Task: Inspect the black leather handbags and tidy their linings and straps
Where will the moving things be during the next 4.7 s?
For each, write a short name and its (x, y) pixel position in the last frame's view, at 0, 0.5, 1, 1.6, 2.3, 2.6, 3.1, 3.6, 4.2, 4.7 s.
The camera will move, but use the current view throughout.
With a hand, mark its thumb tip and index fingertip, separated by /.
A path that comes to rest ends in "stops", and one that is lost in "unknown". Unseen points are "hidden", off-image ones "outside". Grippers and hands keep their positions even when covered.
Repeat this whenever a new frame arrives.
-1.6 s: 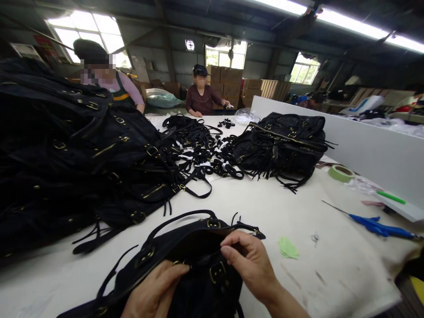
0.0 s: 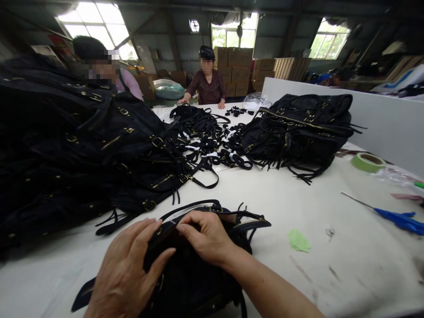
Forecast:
black leather handbag with gold buckles: (189, 265) (181, 266) (187, 266) (200, 265) (196, 280) (193, 284) (195, 280) stops
left hand: (164, 246)/(156, 223) (156, 227)/(161, 235) (151, 244)/(154, 238) (178, 265)/(165, 262) (162, 267)/(164, 268) (159, 270)/(160, 270) stops
right hand: (179, 226)/(175, 232) (168, 224)/(166, 224) (172, 226)/(170, 232) (173, 231)/(174, 236) (170, 244)/(168, 251) (168, 268)/(166, 275) (174, 272)/(174, 274) (174, 277)/(175, 276) (174, 278)/(173, 279) (173, 281)/(172, 282)

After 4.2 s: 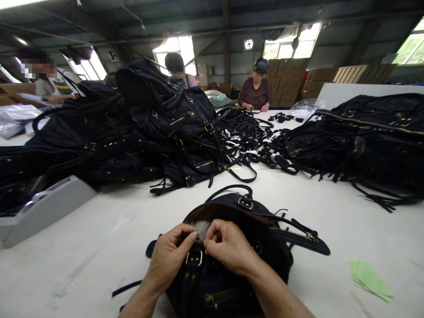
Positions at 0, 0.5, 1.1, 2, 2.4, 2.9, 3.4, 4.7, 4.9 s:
black leather handbag with gold buckles: (225, 256) (225, 256) (225, 257) (226, 256) (226, 253) (229, 246) (236, 239) (217, 235) (216, 235)
left hand: (197, 233)/(197, 236) (197, 234)/(197, 236) (198, 234)/(197, 236) (197, 240)/(197, 238) (203, 231)/(202, 224) (211, 212)/(203, 207) (227, 212)/(217, 205) (212, 219)/(214, 219) (209, 219)/(211, 222)
right hand: (207, 245)/(207, 245) (206, 247)/(206, 247) (204, 249)/(204, 248) (206, 242)/(206, 243) (203, 242)/(204, 241) (224, 215)/(224, 215) (229, 205)/(224, 208) (215, 217)/(217, 220) (216, 219)/(216, 222)

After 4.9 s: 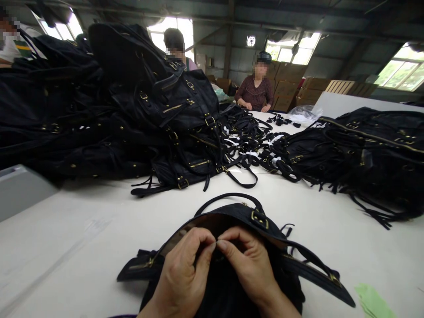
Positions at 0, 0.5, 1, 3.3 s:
black leather handbag with gold buckles: (220, 268) (224, 268) (226, 265) (235, 245)
left hand: (210, 243)/(213, 249) (208, 244)/(200, 260) (215, 246)/(218, 240) unknown
right hand: (219, 242)/(218, 245) (219, 247)/(218, 253) (223, 238)/(222, 241) (329, 264)/(342, 268)

